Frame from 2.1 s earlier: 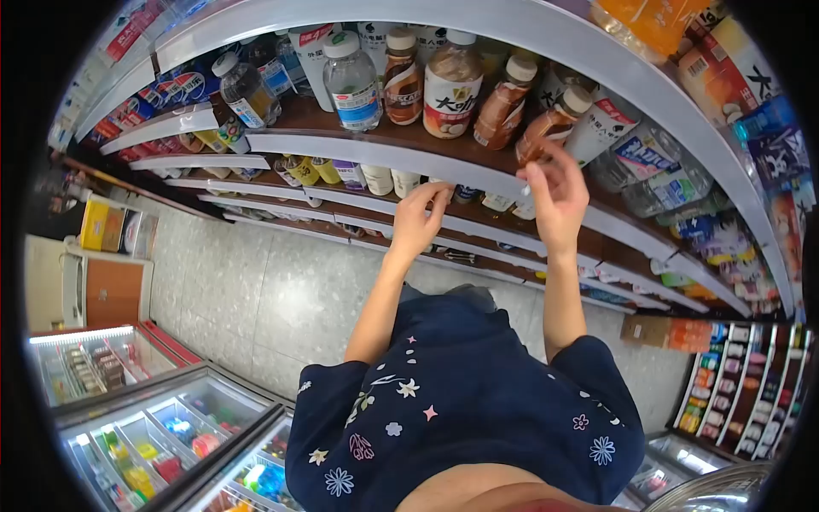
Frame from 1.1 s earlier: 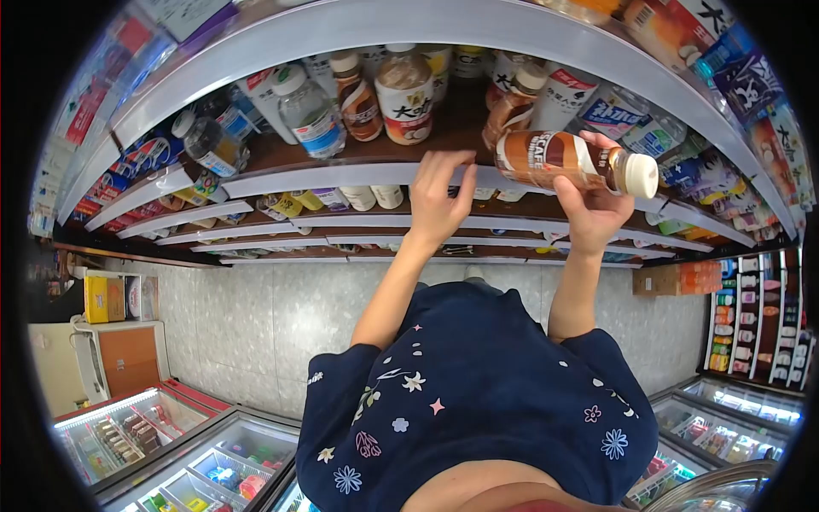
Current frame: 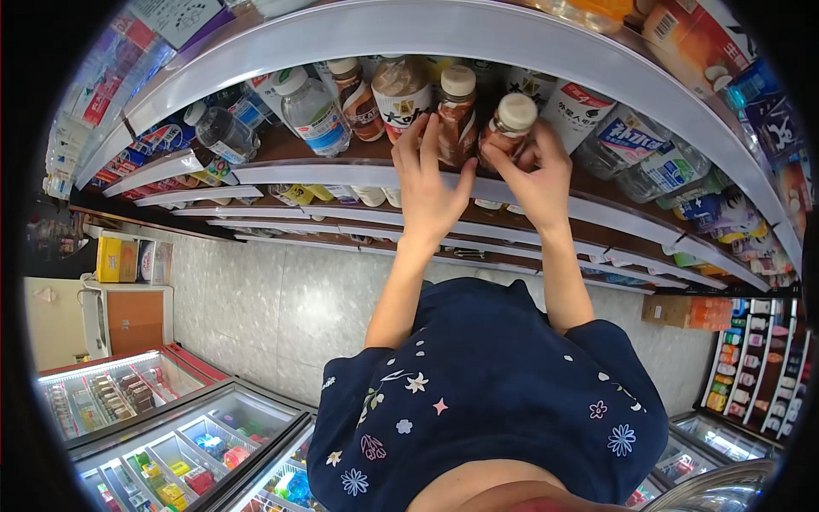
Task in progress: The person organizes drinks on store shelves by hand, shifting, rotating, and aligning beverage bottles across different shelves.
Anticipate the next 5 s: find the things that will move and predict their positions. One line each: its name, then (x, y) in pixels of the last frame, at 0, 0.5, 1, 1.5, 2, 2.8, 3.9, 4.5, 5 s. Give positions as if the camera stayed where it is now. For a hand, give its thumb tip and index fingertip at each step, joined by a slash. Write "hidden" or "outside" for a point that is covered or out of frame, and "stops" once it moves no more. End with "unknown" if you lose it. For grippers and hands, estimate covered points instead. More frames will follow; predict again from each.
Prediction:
small brown Nescafe bottle: (456, 116) (433, 140) stops
left hand: (467, 162)/(436, 116) (311, 475)/(412, 436) outside (224, 438)/(234, 417) (359, 228)/(345, 188) outside outside (417, 389)/(400, 381) (412, 376)/(403, 378)
right hand: (491, 149)/(518, 110) (516, 150)/(532, 130) (488, 167)/(503, 149) (487, 205)/(501, 189) (449, 193)/(462, 174) (452, 284)/(460, 271) (486, 401)/(489, 399) (491, 403)/(493, 402) (493, 400)/(495, 401)

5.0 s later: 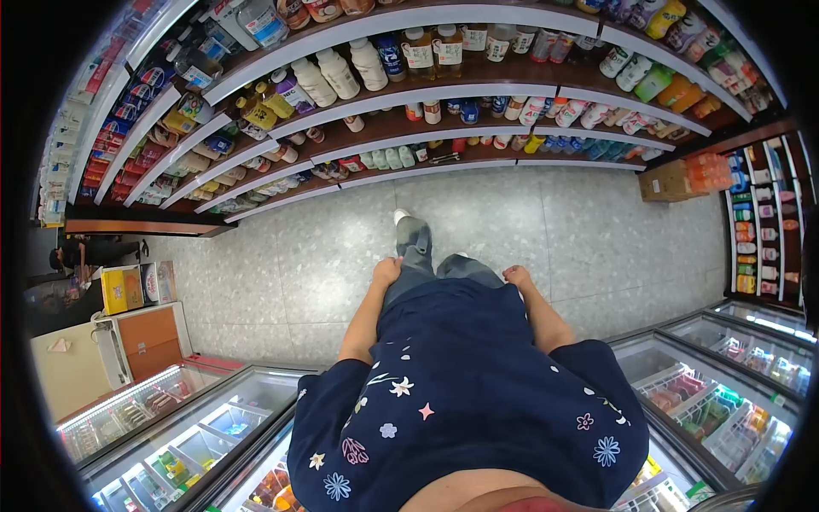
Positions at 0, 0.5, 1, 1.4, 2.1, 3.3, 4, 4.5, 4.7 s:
left hand: (403, 258)/(396, 267) (410, 265)/(399, 263) (406, 272)/(403, 270) (412, 265)/(400, 270) (407, 274)/(399, 269) (405, 275)/(395, 268) (404, 271)/(387, 266) (379, 257)/(376, 259) (374, 249)/(370, 251)
right hand: (501, 273)/(504, 275) (499, 273)/(501, 276) (496, 275)/(498, 277) (497, 271)/(499, 274) (495, 272)/(497, 276) (494, 269)/(496, 273) (494, 266)/(494, 269) (476, 244)/(477, 246) (464, 229)/(466, 233)

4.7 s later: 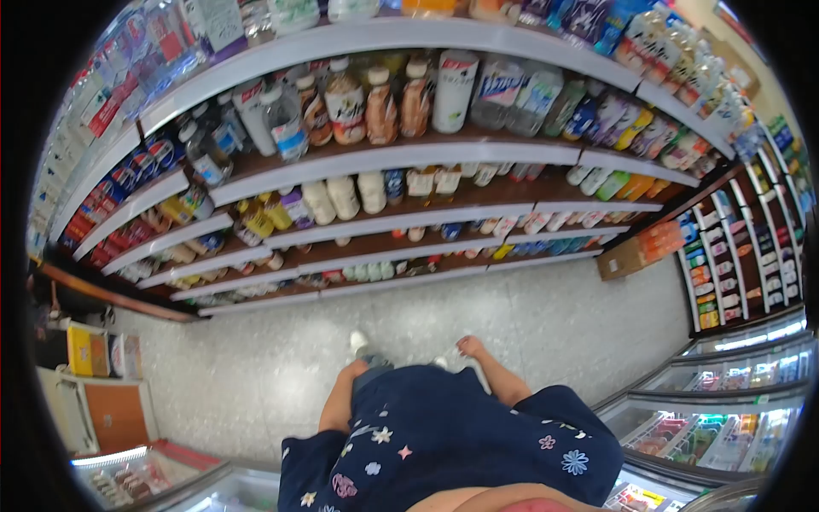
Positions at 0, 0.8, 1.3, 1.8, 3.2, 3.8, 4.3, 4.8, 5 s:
large milk coffee bottle with white and red label: (346, 105) (346, 105) (346, 105) (346, 105) (346, 105) (345, 105) (355, 163) (363, 204) (370, 201)
clear water bottle with blue label: (284, 124) (284, 124) (284, 124) (284, 124) (284, 124) (283, 123) (286, 130) (348, 109) (353, 106)
left hand: (372, 367)/(366, 368) (352, 308)/(349, 310) (257, 411)/(313, 410) (213, 384)/(274, 397) (290, 194)/(307, 199) (300, 141)/(263, 131) (303, 143)/(270, 135) (352, 133)/(320, 102) (360, 131)/(330, 106)
right hand: (455, 344)/(456, 347) (436, 320)/(441, 319) (388, 304)/(394, 298) (336, 319)/(337, 311) (368, 105)/(371, 89) (320, 109)/(348, 79) (333, 176)/(349, 132) (346, 217)/(355, 167) (353, 213)/(363, 164)

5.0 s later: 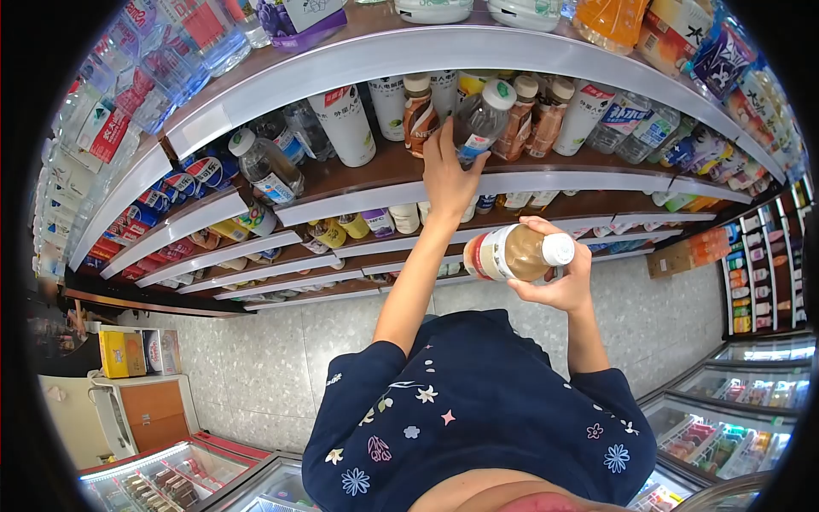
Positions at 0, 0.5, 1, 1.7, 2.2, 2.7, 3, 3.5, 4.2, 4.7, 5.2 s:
small brown Nescafe bottle: (548, 118) (548, 118) (548, 118) (548, 118) (548, 118) (548, 117) (538, 119) (537, 127) (568, 152) (495, 120) (490, 120)
large milk coffee bottle with white and red label: (514, 253) (474, 199) (383, 139) (379, 133) stops
clear water bottle with blue label: (480, 123) (461, 113) (461, 113) (461, 113) (469, 116) (470, 121) (461, 134) (486, 134) (539, 114) stops
left hand: (488, 155)/(451, 120) (401, 185)/(386, 173) (365, 198)/(336, 192) (445, 174)/(431, 162) (500, 141)/(444, 122) (498, 143)/(446, 128) (495, 158)/(439, 136) (515, 163)/(461, 134) (519, 148)/(510, 126) (358, 186)/(352, 180) (281, 195)/(251, 191)
right hand: (511, 279)/(530, 224) (471, 229)/(484, 162) (366, 151)/(383, 107) (554, 145)/(565, 134) (549, 151)/(565, 131) (535, 148)/(560, 133) (525, 146)/(549, 124) (525, 154)/(543, 135) (545, 175)/(562, 146) (478, 146)/(513, 124) (418, 185)/(423, 176)

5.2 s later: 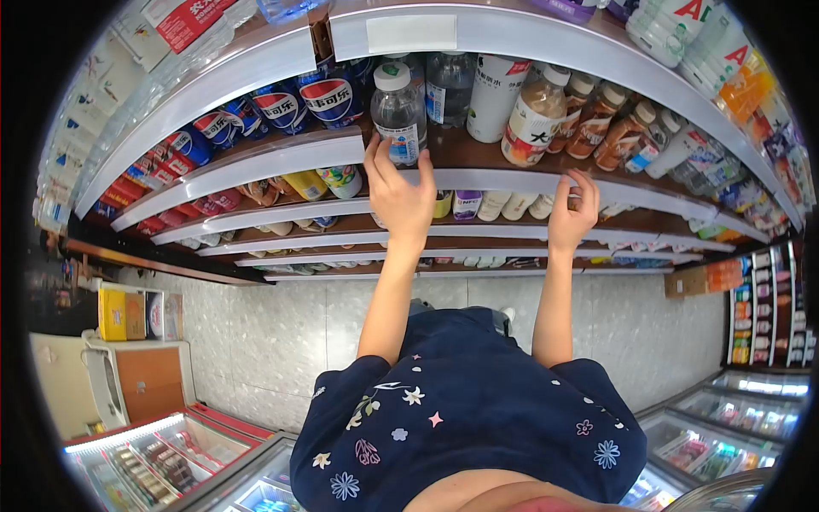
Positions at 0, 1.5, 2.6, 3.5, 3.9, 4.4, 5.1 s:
clear water bottle with blue label: (398, 115) (428, 115) (424, 115) (424, 115) (424, 115) (424, 115) (433, 115)
left hand: (423, 151)/(385, 137) (442, 154)/(398, 123) (419, 167)/(397, 145) (412, 167)/(399, 162) (411, 164)/(398, 161) (412, 165)/(396, 150) (429, 160)/(403, 136)
right hand: (564, 178)/(570, 171) (511, 148)/(550, 136) (526, 174)/(536, 167) (516, 195)/(522, 185) (514, 192)/(519, 184) (520, 186)/(535, 173) (506, 140)/(545, 139)

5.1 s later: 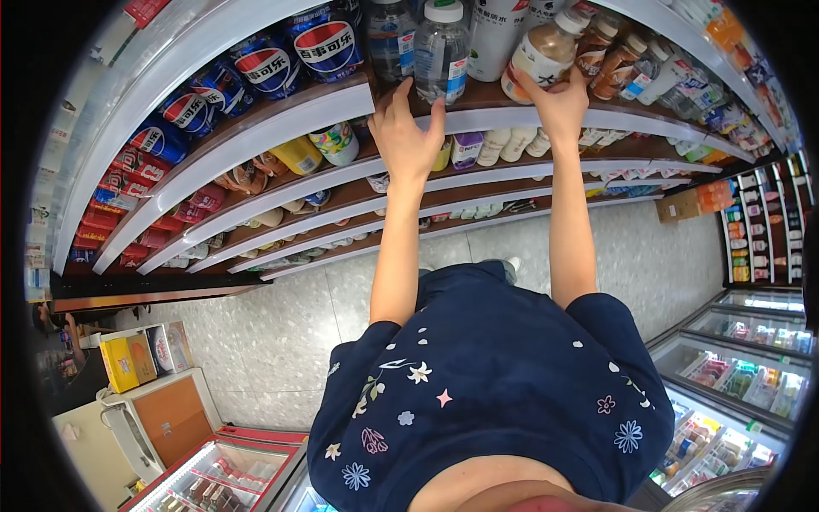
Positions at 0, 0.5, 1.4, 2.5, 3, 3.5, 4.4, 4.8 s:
small brown Nescafe bottle: (566, 37) (566, 37) (566, 37) (581, 42) (598, 53) (639, 73) (541, 46) (546, 46)
large milk coffee bottle with white and red label: (544, 58) (565, 100) (410, 57) stops
clear water bottle with blue label: (440, 55) (478, 51) (470, 43) (489, 48) (508, 50) (574, 51) (579, 53) (570, 56)
left hand: (441, 101)/(409, 81) (458, 100)/(442, 78) (426, 110)/(391, 89) (507, 81)/(451, 60) (521, 80)/(466, 55) (555, 86)/(539, 58) (519, 85)/(495, 65) (519, 86)/(497, 66)
right hand: (516, 74)/(550, 71) (517, 106)/(575, 84) (427, 87)/(452, 55) (555, 45)/(581, 30) (566, 47)/(580, 33) (629, 64)/(639, 48) (588, 51)/(604, 40) (555, 62)/(594, 41)

